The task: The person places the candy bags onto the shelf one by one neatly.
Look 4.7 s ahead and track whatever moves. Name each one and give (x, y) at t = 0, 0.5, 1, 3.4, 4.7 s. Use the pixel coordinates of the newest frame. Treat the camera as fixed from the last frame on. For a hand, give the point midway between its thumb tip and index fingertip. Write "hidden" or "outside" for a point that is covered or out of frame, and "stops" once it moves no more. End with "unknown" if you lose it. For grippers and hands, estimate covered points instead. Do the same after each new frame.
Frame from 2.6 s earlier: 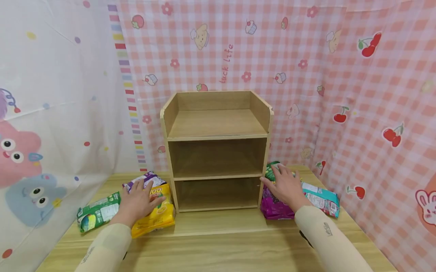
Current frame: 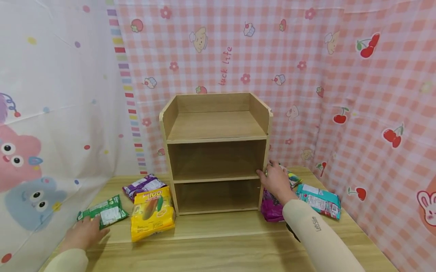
green and yellow Fox's candy bag: (104, 212) (104, 213) (104, 214) (96, 214) (109, 225)
left hand: (110, 220) (110, 226) (111, 227) (90, 205) (94, 222)

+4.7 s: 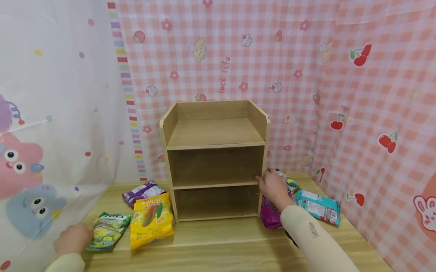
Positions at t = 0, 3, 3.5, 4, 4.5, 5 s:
green and yellow Fox's candy bag: (108, 230) hidden (107, 200) (118, 161) (126, 131) (128, 106)

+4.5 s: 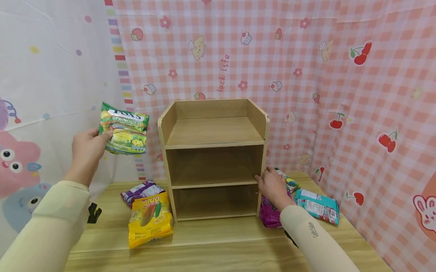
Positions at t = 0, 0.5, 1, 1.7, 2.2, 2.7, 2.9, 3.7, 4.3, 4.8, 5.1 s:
green and yellow Fox's candy bag: (124, 130) (125, 104) (156, 99) (190, 120) (195, 135) (194, 134) (193, 133) (191, 132) stops
left hand: (115, 130) (117, 107) (147, 102) (181, 118) (187, 124) (196, 139) (193, 140) (191, 142) (196, 144) stops

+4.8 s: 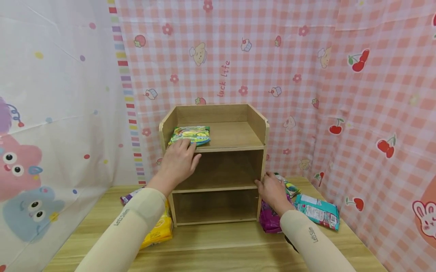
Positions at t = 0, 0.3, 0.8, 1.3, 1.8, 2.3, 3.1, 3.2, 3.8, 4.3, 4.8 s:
left hand: (197, 150) (199, 150) (200, 152) (201, 152) (202, 150) (199, 147) (167, 141) (167, 143) (169, 163) (172, 175) (173, 185)

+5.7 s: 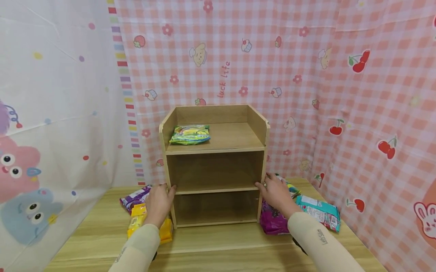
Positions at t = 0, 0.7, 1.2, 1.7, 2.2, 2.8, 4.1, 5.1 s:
teal Fox's candy bag: (319, 213) (319, 213) (319, 213) (319, 213) (315, 209) (315, 209) (315, 208) (312, 204)
right hand: (256, 178) (282, 183) (302, 200) (310, 215) (311, 215) (309, 215) (311, 212) (315, 211)

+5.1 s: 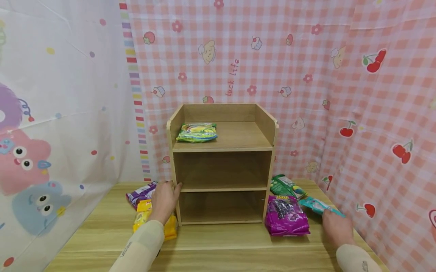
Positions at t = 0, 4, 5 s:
teal Fox's candy bag: (321, 208) hidden (311, 177)

